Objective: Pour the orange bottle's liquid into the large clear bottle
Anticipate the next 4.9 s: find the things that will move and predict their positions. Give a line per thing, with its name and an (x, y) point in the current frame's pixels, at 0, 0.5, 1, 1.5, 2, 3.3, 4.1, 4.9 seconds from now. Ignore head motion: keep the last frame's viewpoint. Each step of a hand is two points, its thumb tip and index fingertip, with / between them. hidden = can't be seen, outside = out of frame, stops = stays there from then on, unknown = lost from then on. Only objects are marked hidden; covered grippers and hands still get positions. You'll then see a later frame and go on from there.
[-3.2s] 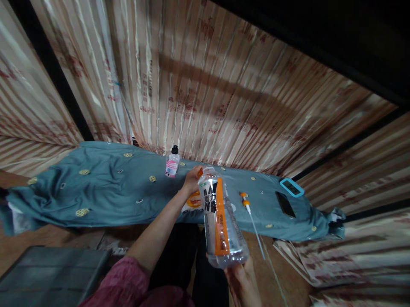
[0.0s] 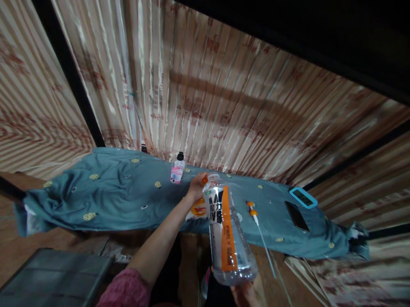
right hand: (244, 280)/(234, 256) (242, 278)/(237, 254) (245, 279)/(243, 256) (249, 279)/(244, 255) (250, 278)/(245, 254) (249, 274)/(247, 248) stops

